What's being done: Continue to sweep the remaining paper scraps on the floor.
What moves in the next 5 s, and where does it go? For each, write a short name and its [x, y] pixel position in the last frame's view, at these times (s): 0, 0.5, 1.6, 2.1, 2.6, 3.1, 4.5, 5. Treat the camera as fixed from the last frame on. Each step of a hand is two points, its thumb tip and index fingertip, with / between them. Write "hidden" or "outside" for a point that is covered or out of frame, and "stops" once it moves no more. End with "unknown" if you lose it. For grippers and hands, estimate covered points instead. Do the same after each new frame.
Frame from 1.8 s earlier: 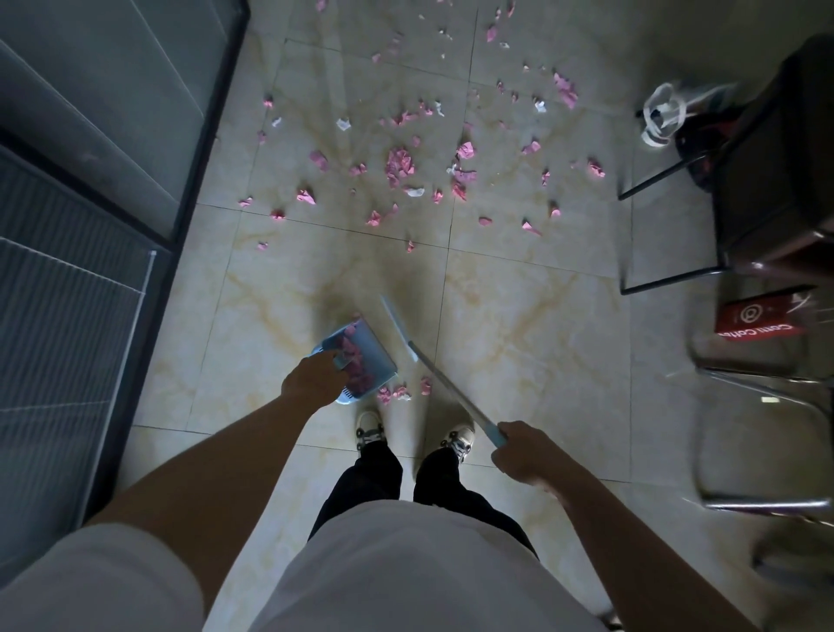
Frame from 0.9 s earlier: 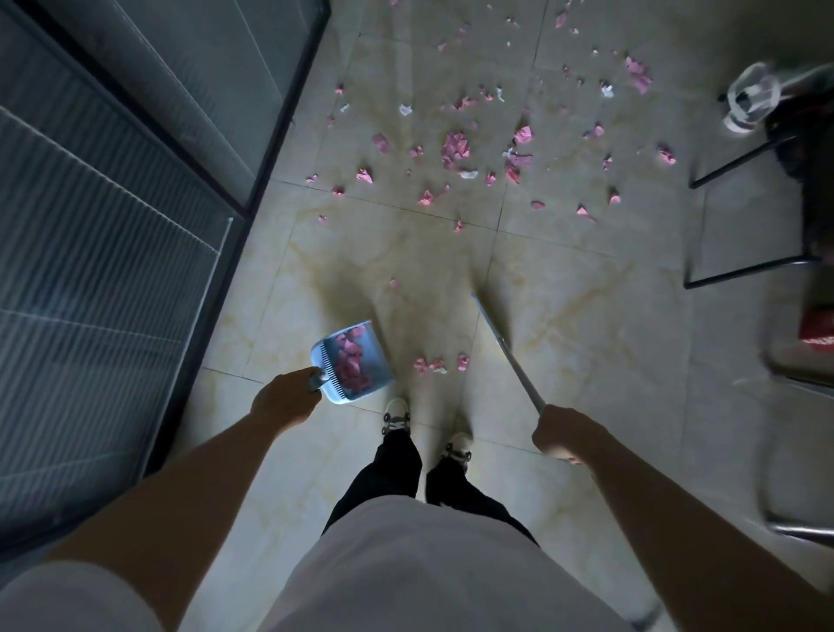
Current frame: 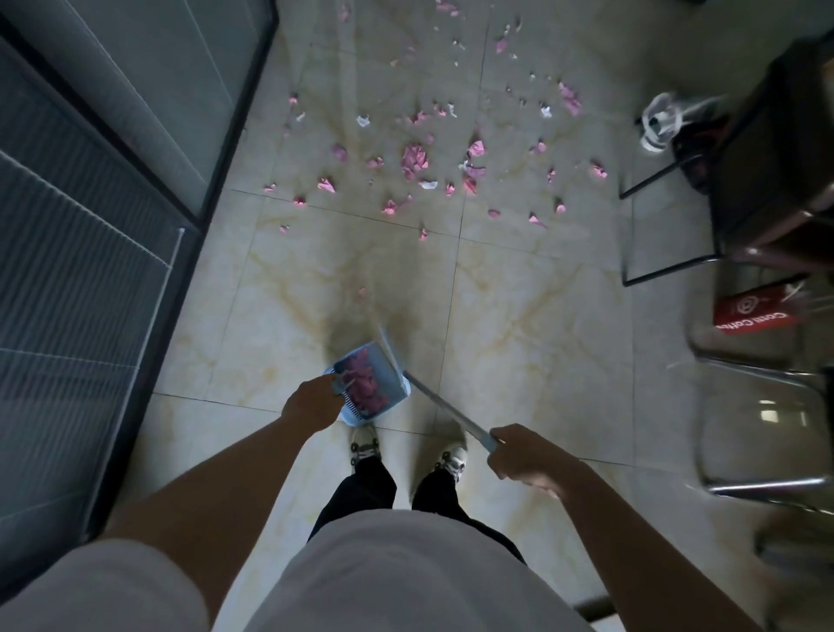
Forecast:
blue long-handled dustpan: [369, 382] [326, 357] [329, 319] [316, 350] [311, 381] [371, 354] [271, 499] outside
blue broom with metal handle: [417, 383] [421, 307] [375, 293] [390, 280] [384, 285] [410, 307] [303, 392] [251, 509]
left hand: [336, 393]/[336, 388] [296, 372]/[295, 368] [312, 341]/[312, 339] [289, 375]/[286, 375] [296, 409]/[296, 406] [356, 368]/[351, 371] [250, 538]/[241, 556] outside
right hand: [498, 459]/[496, 461] [472, 366]/[472, 371] [473, 314]/[471, 316] [444, 318]/[447, 317] [445, 306]/[450, 304] [495, 339]/[489, 331] [372, 378]/[375, 382] [325, 456]/[326, 460]

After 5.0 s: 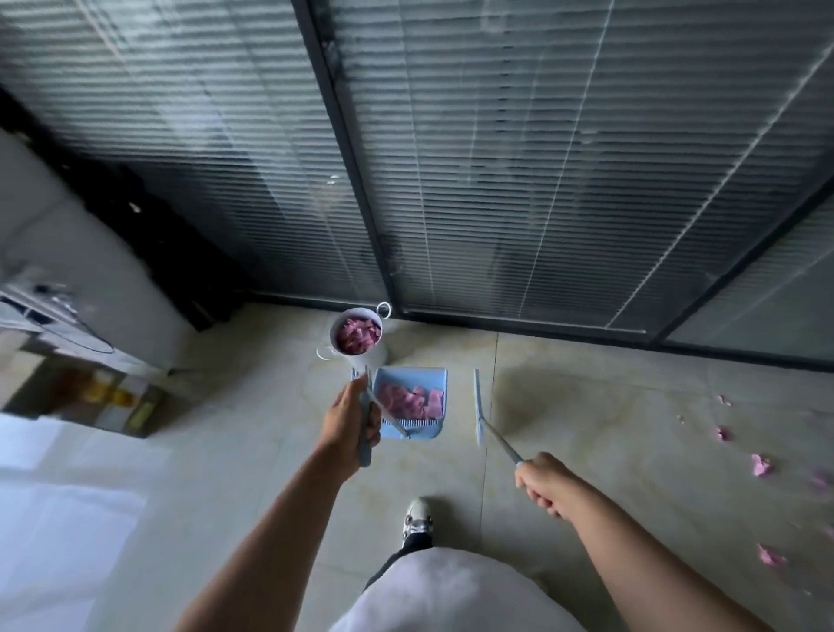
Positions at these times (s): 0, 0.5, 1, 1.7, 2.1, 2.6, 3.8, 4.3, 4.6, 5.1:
blue long-handled dustpan: [409, 403] [344, 370] [305, 303] [302, 304] [305, 283] [328, 282] [665, 438] [744, 380] [770, 352] [833, 369]
blue broom with metal handle: [487, 426] [454, 420] [447, 406] [461, 412] [461, 419] [470, 418] [773, 526] [821, 411] [822, 381] outside
left hand: [369, 379]/[374, 398] [298, 350]/[302, 371] [350, 343]/[344, 334] [375, 402]/[364, 392] [374, 420]/[369, 400] [399, 423]/[399, 401] [656, 422]/[638, 414] [737, 375]/[719, 369] [757, 345]/[746, 343] [797, 346]/[792, 346]
right hand: [528, 486]/[529, 486] [497, 468]/[494, 466] [494, 463]/[493, 461] [510, 474]/[508, 475] [510, 481]/[508, 481] [516, 485]/[514, 485] outside outside outside outside

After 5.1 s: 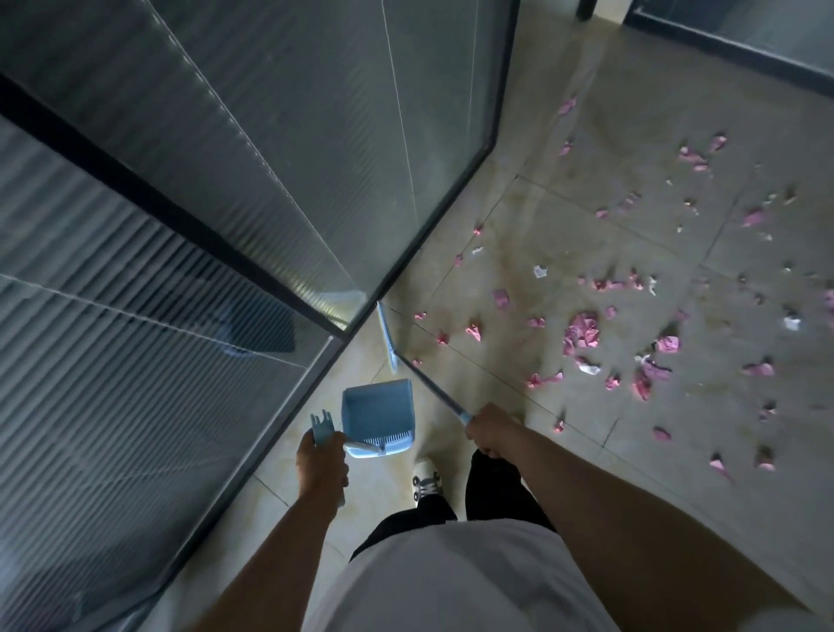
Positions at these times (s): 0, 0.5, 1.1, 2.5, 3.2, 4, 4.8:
blue long-handled dustpan: [378, 417] [438, 356] [481, 291] [522, 253] [469, 253] [454, 269] [492, 313]
blue broom with metal handle: [408, 365] [523, 326] [611, 285] [601, 245] [544, 178] [528, 220] [621, 293]
left hand: [338, 442]/[338, 439] [387, 366]/[390, 369] [451, 294]/[442, 297] [478, 255]/[473, 254] [429, 270]/[420, 271] [411, 292]/[407, 291] [439, 319]/[428, 318]
right hand: [465, 431]/[472, 434] [582, 387]/[583, 396] [662, 385]/[663, 386] [618, 321]/[612, 316] [562, 232]/[561, 244] [617, 266]/[610, 264] [710, 371]/[703, 367]

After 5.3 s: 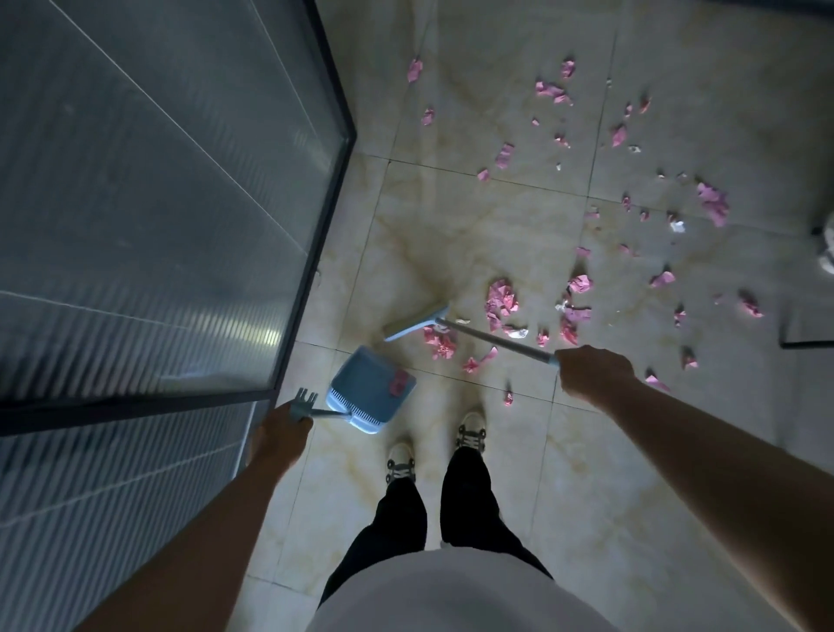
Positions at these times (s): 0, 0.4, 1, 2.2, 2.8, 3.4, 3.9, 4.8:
blue long-handled dustpan: [370, 390] [381, 405] [395, 402] [446, 402] [475, 430] [525, 436] [621, 443] [625, 321]
blue broom with metal handle: [457, 327] [481, 376] [534, 313] [518, 426] [582, 459] [579, 477] [736, 461] [791, 374]
left hand: [306, 417]/[303, 412] [325, 428]/[328, 427] [348, 428]/[352, 429] [410, 420]/[412, 418] [439, 447]/[438, 446] [482, 451]/[484, 443] [571, 439]/[573, 447] [573, 330]/[568, 325]
right hand: [569, 365]/[558, 356] [611, 450]/[606, 457] [592, 394]/[582, 397] [609, 569]/[601, 593] [614, 572]/[615, 583] outside [740, 631]/[740, 615] [769, 437]/[769, 441]

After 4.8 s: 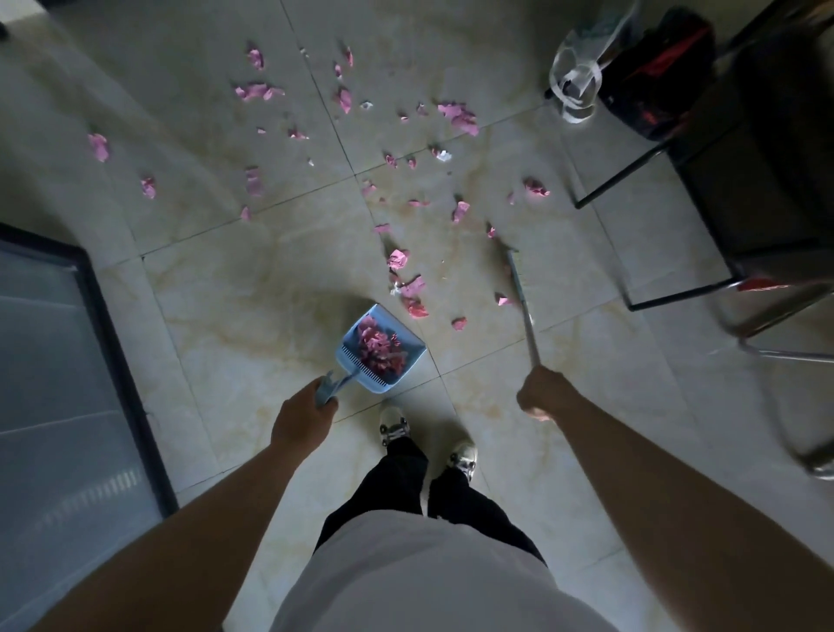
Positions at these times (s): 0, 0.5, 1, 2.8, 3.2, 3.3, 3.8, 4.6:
blue long-handled dustpan: [379, 349] [398, 342] [402, 345] [396, 349] [425, 301] [427, 296] [407, 278] [292, 301]
blue broom with metal handle: [525, 313] [476, 342] [472, 351] [520, 272] [618, 167] [632, 149] [579, 129] [383, 229]
left hand: [333, 398]/[332, 389] [360, 379]/[358, 370] [365, 384]/[365, 376] [358, 374]/[353, 378] [381, 350]/[376, 358] [384, 345]/[379, 352] [354, 333]/[347, 343] [264, 331]/[266, 326]
right hand: [532, 386]/[542, 379] [515, 437]/[514, 406] [573, 455]/[560, 429] [586, 368]/[587, 367] [637, 224]/[637, 231] [646, 197]/[643, 201] [594, 180]/[587, 183] [436, 262]/[446, 261]

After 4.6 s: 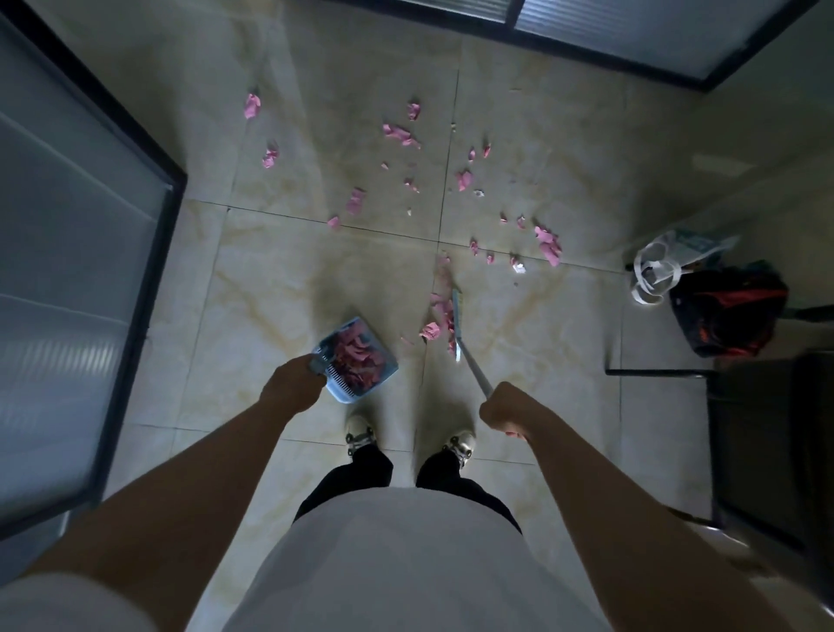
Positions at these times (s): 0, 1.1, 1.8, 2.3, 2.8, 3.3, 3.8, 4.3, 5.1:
blue long-handled dustpan: [354, 360] [356, 355] [335, 370] [331, 364] [326, 380] [326, 384] [302, 411] [281, 596] outside
blue broom with metal handle: [464, 352] [421, 353] [391, 369] [431, 367] [390, 394] [362, 392] [354, 378] [296, 495] outside
left hand: [320, 375]/[322, 366] [318, 385]/[320, 377] [296, 389]/[296, 381] [281, 386]/[284, 378] [267, 400]/[274, 392] [267, 407]/[274, 392] [258, 476]/[256, 466] outside outside
right hand: [494, 409]/[500, 407] [489, 447]/[491, 438] [470, 419]/[467, 406] [504, 455]/[504, 446] [416, 470]/[420, 471] [432, 464]/[438, 457] [459, 430]/[463, 422] [432, 496]/[434, 469] outside

